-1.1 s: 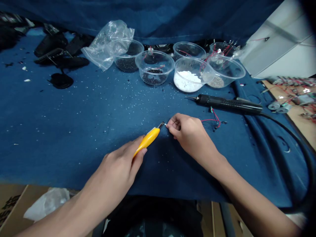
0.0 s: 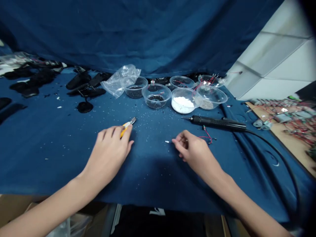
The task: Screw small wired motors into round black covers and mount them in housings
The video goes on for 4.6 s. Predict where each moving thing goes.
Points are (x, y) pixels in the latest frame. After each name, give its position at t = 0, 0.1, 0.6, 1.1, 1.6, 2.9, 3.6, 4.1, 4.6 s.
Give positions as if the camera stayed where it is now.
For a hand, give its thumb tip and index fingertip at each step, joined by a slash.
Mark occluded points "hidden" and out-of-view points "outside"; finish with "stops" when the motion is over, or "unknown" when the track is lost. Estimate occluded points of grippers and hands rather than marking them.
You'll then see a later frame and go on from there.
yellow utility knife: (121, 134) (114, 137) stops
small motor with red and black wires: (206, 136) (206, 136) (184, 133) (185, 134) (179, 135) (179, 133) (176, 129) (191, 125) (187, 134)
left hand: (133, 141)/(133, 128) (149, 144)/(150, 135) (174, 142)/(174, 144) (177, 140)/(176, 141) (175, 142)/(174, 142) (173, 140)/(172, 142) (185, 134)/(186, 129) (189, 134)/(187, 140) unknown
right hand: (175, 141)/(179, 144) (182, 139)/(187, 149) (181, 132)/(184, 141) (181, 136)/(185, 140) (175, 138)/(183, 141) (173, 136)/(177, 134) (181, 141)/(183, 124) (186, 130)/(182, 126) (179, 134)/(174, 136)

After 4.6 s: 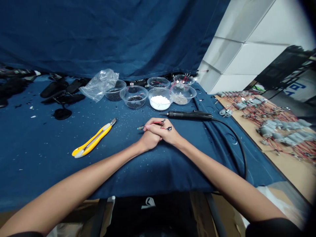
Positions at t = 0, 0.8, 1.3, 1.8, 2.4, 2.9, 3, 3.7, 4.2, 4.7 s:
small motor with red and black wires: (158, 127) (157, 123) (157, 124) (159, 124) (157, 139) (160, 124) (161, 133) (153, 132) (171, 108) (161, 116)
round black cover: (62, 114) (62, 114) (62, 114) (62, 114) (62, 114) (62, 114) (62, 114) (66, 113) (51, 104) (141, 107)
right hand: (147, 127)/(145, 130) (148, 124)/(144, 128) (149, 124)/(146, 132) (151, 123)/(148, 131) (148, 117)/(146, 124) (166, 131)/(162, 129) (172, 131)/(174, 125) (151, 137)/(156, 135) (165, 112)/(174, 105) (156, 122)/(156, 115)

